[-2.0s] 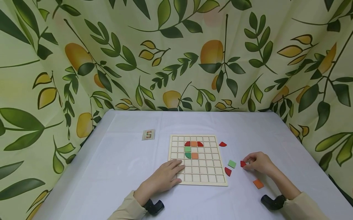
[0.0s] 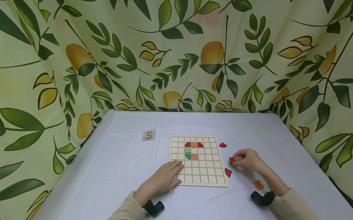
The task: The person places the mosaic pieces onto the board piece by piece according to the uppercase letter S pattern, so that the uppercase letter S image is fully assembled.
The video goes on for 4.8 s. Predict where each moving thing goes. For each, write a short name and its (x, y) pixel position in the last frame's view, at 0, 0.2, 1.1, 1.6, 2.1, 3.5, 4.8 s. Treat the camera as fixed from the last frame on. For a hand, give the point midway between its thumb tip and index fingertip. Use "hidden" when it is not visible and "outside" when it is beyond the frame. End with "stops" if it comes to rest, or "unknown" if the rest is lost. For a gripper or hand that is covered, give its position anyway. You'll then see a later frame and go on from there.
red quarter-circle mosaic piece: (232, 161) (229, 160) (220, 158) (215, 158) (211, 157) (203, 157) (201, 157)
right hand: (235, 164) (233, 163) (223, 161) (218, 161) (213, 160) (206, 159) (203, 159)

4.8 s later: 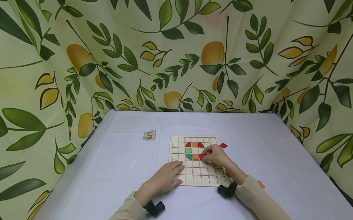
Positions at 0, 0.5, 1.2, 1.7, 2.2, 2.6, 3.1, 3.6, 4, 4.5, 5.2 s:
right hand: (204, 159) (204, 159) (209, 158) (216, 159) (224, 162) (229, 164) (234, 166) (236, 168) (237, 169) (238, 169) (235, 167)

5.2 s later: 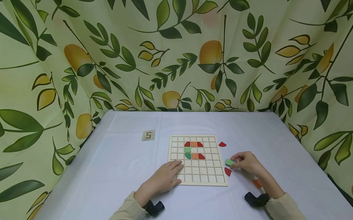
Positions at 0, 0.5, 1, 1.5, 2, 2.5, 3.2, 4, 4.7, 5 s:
light green square mosaic piece: (229, 163) (224, 161) (220, 162) (215, 162) (211, 162) (207, 162) (203, 162) stops
right hand: (234, 166) (229, 165) (224, 165) (219, 166) (215, 165) (211, 165) (207, 164) stops

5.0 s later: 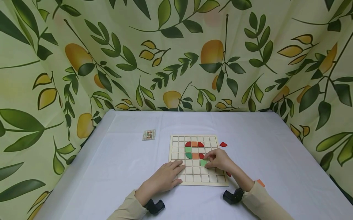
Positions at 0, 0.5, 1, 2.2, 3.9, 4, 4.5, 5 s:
right hand: (206, 165) (208, 165) (212, 166) (224, 153) (226, 147) stops

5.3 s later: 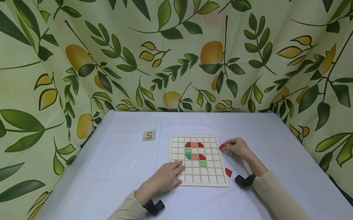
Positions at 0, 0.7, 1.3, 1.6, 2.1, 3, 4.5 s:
red quarter-circle mosaic piece: (222, 147) (220, 150) (218, 153) (217, 155) (216, 158) (212, 164) (205, 169)
right hand: (225, 149) (223, 152) (221, 155) (219, 157) (218, 160) (213, 166) (207, 172)

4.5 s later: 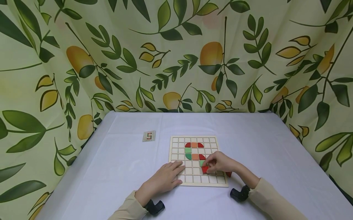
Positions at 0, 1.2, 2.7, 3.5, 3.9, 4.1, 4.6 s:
right hand: (207, 172) (206, 173) (216, 171) (233, 171) (243, 173) (247, 175) (260, 180)

